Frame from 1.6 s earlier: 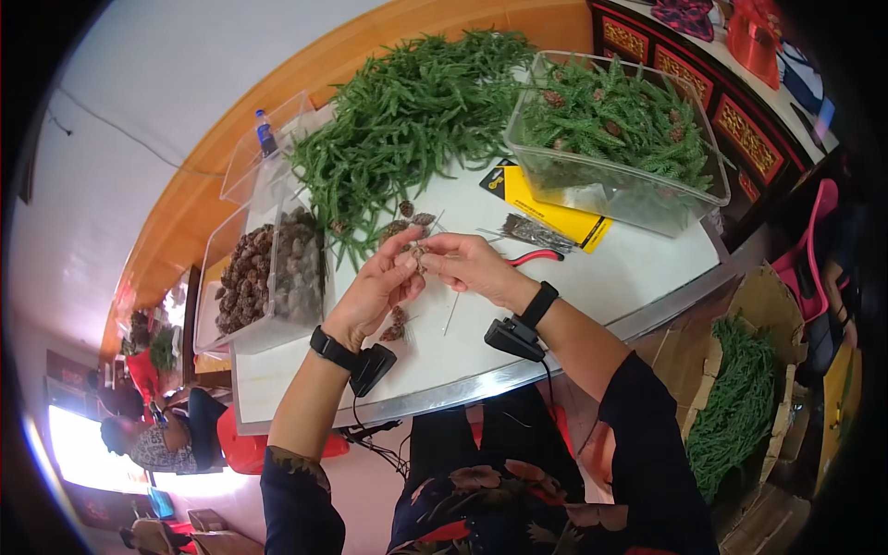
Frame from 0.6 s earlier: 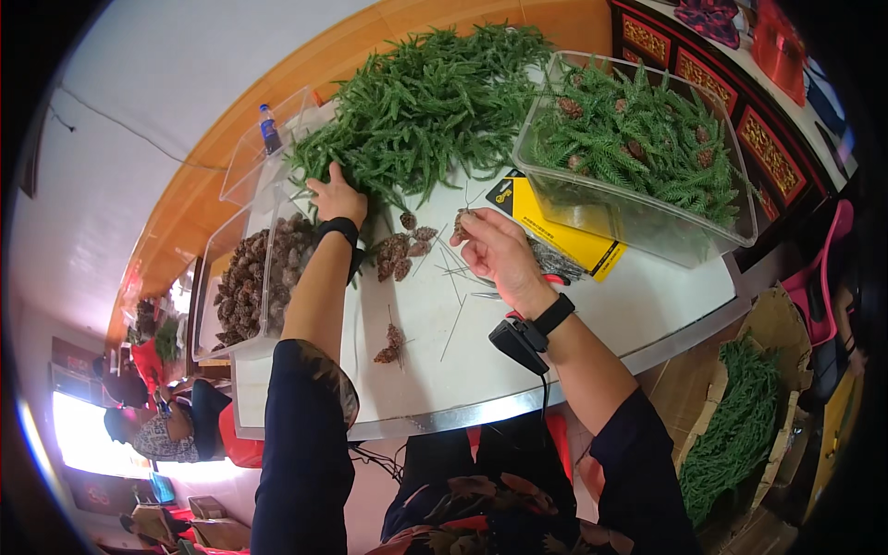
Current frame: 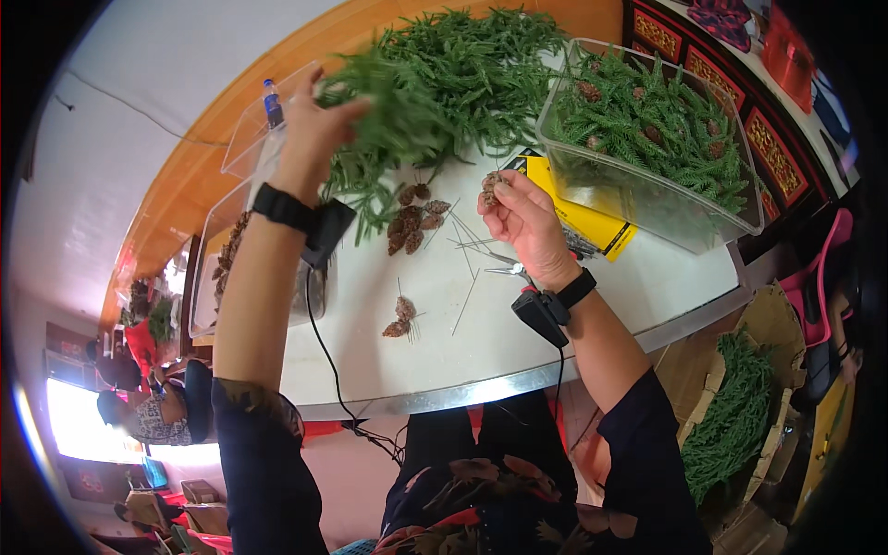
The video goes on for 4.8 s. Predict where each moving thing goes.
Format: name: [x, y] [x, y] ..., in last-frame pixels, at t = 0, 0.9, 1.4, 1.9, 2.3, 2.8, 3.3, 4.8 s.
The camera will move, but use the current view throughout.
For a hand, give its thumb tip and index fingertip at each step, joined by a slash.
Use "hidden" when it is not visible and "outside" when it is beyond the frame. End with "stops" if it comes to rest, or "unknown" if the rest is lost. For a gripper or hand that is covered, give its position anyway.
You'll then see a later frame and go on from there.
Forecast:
brown wired pine cone: [491, 189] [411, 230] [429, 217] [446, 205] [433, 222] [399, 275] [423, 260] [440, 215]
green artificial pine sprig: hidden [377, 238] [401, 245] [384, 241] [381, 239] [381, 239] [389, 253] [404, 254]
bunch of green pine sprigs: [386, 118] [461, 174] stops
left hand: [366, 103]/[330, 72] [328, 246]/[311, 206] [369, 255]/[339, 213] [364, 247]/[338, 224] [357, 247]/[332, 230] [359, 249]/[334, 234] [340, 241]/[324, 219] [370, 248]/[374, 242]
right hand: [500, 187]/[487, 188] [434, 224]/[423, 222] [426, 227]/[401, 247] [455, 195]/[439, 212] [436, 216]/[424, 216] [397, 283]/[391, 284] [425, 260]/[420, 268] [443, 207]/[433, 211]

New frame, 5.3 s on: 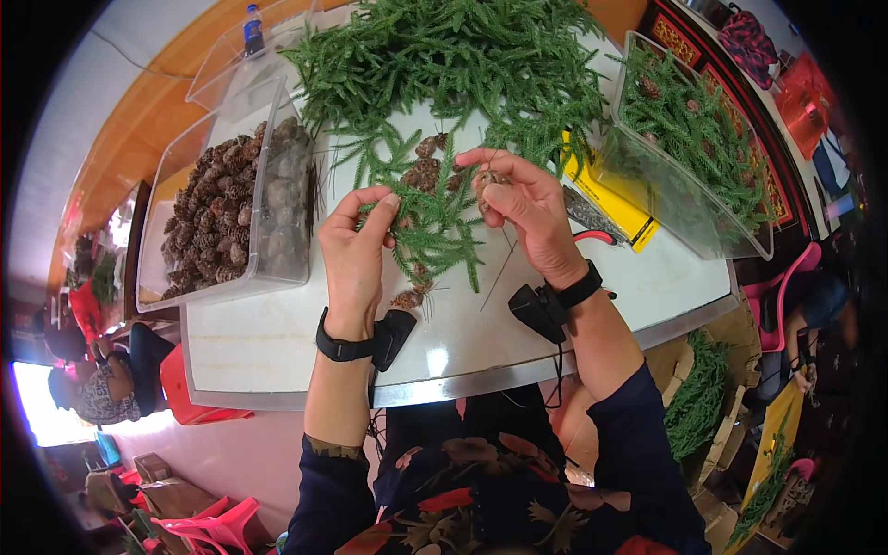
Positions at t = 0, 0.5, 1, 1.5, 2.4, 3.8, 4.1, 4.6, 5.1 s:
brown wired pine cone: [487, 189] [461, 212] [457, 197] [473, 187] [459, 217] [456, 221] stops
green artificial pine sprig: [433, 212] [430, 205] [448, 239] [434, 218] [426, 193] [424, 188] [425, 189] [429, 193] [427, 196]
left hand: [392, 202]/[394, 193] [405, 208]/[408, 193] [436, 223]/[439, 209] [398, 206]/[398, 191] [392, 202]/[394, 201] [397, 203]/[399, 197] [395, 200]/[398, 197] [399, 200]/[405, 202] [395, 197]/[406, 206]
right hand: [491, 184]/[477, 179] [460, 223]/[458, 198] [454, 210]/[456, 191] [462, 205]/[470, 177] [451, 230]/[455, 209] [447, 231]/[453, 214] stops

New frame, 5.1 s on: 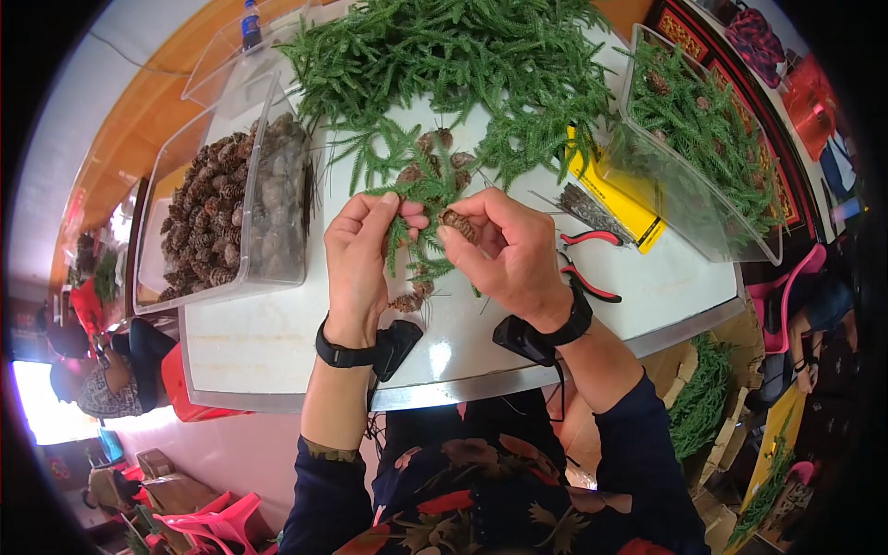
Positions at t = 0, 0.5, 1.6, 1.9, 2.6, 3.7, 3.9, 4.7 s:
brown wired pine cone: [459, 225] [450, 230] [438, 229] [442, 229] [434, 242] hidden hidden [422, 397]
green artificial pine sprig: [425, 194] [425, 193] [433, 202] [435, 206] [412, 251] [466, 359] [462, 364] [457, 383]
red-handled pliers: [569, 253] [569, 253] [569, 253] [569, 253] [569, 253] [569, 253] [569, 253] [561, 336]
left hand: [391, 196]/[403, 206] [393, 195]/[402, 209] [404, 200]/[418, 213] [413, 209]/[426, 211] [419, 225]/[420, 218] [455, 364]/[460, 364] [432, 358]/[438, 356] [416, 367]/[424, 365]
right hand: [449, 233]/[457, 215] [442, 240]/[450, 225] [429, 238]/[444, 217] [431, 239]/[448, 219] [429, 253]/[438, 231] [486, 353]/[492, 332] [582, 285]/[584, 233] [556, 338]/[547, 317]

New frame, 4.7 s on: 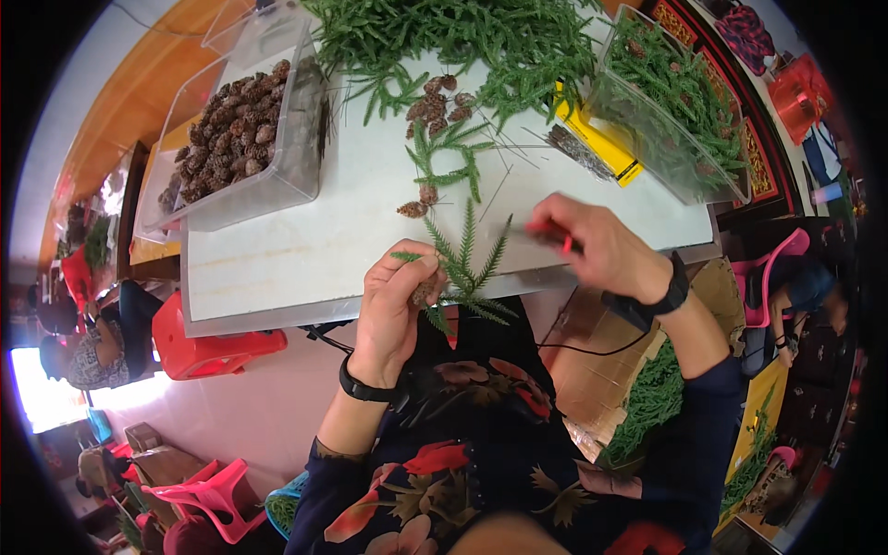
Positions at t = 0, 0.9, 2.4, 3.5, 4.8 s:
brown wired pine cone: [429, 289] [451, 318] hidden hidden hidden
green artificial pine sprig: [462, 275] [484, 339] [459, 290] [469, 318] [469, 318]
red-handled pliers: [555, 237] [520, 271] [509, 287] [510, 282] [515, 281]
left hand: [425, 259]/[432, 257] [456, 292]/[468, 286] [449, 281]/[453, 280] [452, 290]/[458, 289] [445, 285]/[454, 282]
right hand: [550, 241]/[541, 218] [536, 269]/[510, 255] [524, 311]/[519, 286] [528, 283]/[514, 260] [529, 288]/[523, 262]

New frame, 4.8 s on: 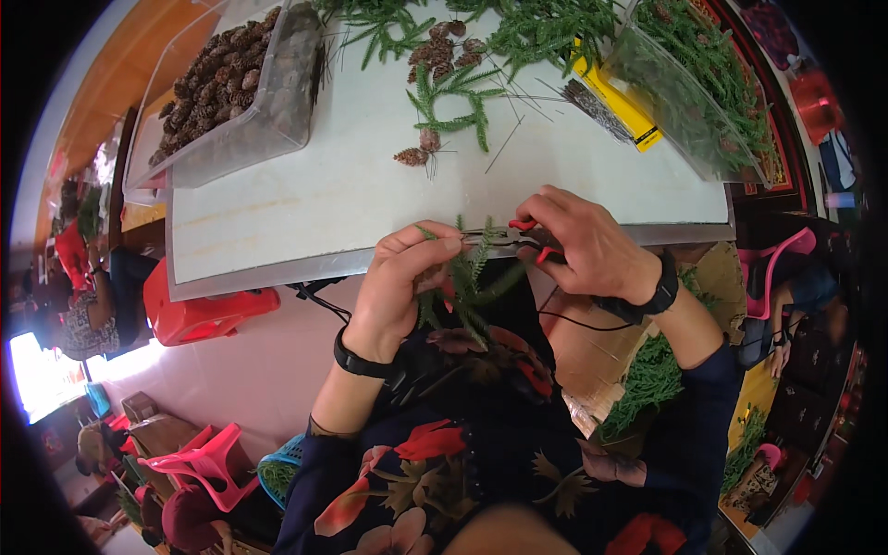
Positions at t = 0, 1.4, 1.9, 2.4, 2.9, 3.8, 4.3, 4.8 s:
brown wired pine cone: hidden hidden [445, 259] [444, 247] hidden hidden [426, 235] [426, 230]
green artificial pine sprig: [469, 277] [461, 234] [459, 226] [451, 214] [455, 229] [443, 222] [440, 213] [446, 209]
red-handled pliers: [522, 240] [510, 245] [510, 231] [519, 212] [512, 235] [499, 233] [489, 226] [488, 216]
left hand: [444, 241]/[454, 238] [443, 230]/[447, 220] [442, 228]/[453, 215] [439, 224]/[444, 204] [444, 236]/[448, 212] [424, 223]/[441, 213] [417, 212]/[436, 196] [421, 210]/[437, 192]
right hand: [536, 248]/[532, 219] [511, 281]/[515, 247] [517, 264]/[519, 229] [554, 218]/[530, 164] [524, 274]/[507, 224] [505, 275]/[506, 228] [500, 268]/[510, 225] [497, 256]/[516, 231]

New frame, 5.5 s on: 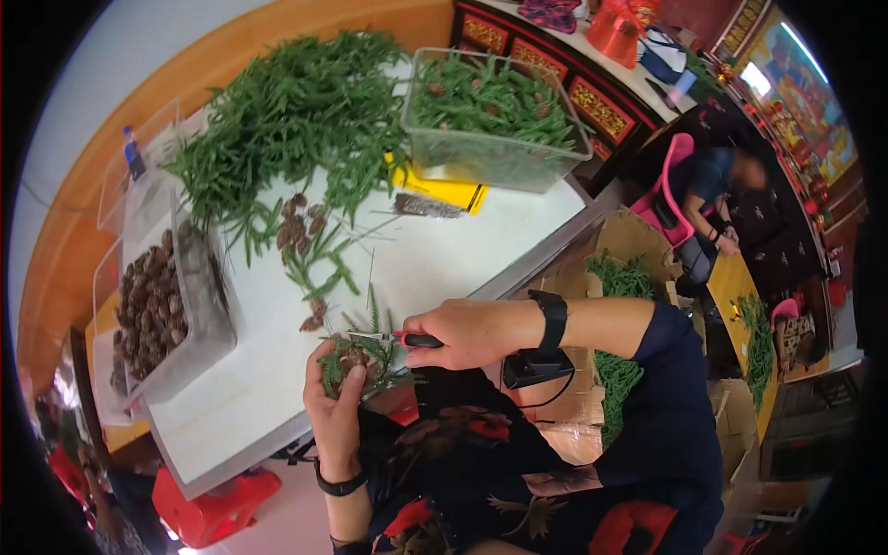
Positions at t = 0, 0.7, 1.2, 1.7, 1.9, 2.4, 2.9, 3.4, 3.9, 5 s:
red-handled pliers: [402, 340] [558, 105] [444, 232] [416, 236] [414, 237] [423, 244] stops
brown wired pine cone: [311, 323] [311, 323] [311, 323] [311, 317] [301, 313] [294, 250] [286, 262] [292, 277] [291, 287] hidden
brown wired pine cone: [318, 307] [318, 307] [318, 307] [318, 307] [314, 300] [307, 234] [308, 239] [310, 242] [304, 246] [310, 251]
left hand: [355, 367]/[337, 342] [331, 378]/[316, 352] [310, 357]/[299, 336] [306, 327]/[305, 305] [299, 320]/[296, 301] [283, 257]/[287, 245] [276, 265]/[276, 254] [286, 268]/[292, 259] [286, 273]/[292, 267] [285, 265]/[283, 255]
right hand: [413, 361]/[419, 340] [538, 97]/[542, 113] [452, 253]/[452, 222] [423, 262]/[424, 225] [411, 254]/[410, 218] [310, 243]/[296, 224] [313, 246]/[301, 231] [314, 251]/[302, 235] [317, 245]/[301, 233] [319, 264]/[309, 242]

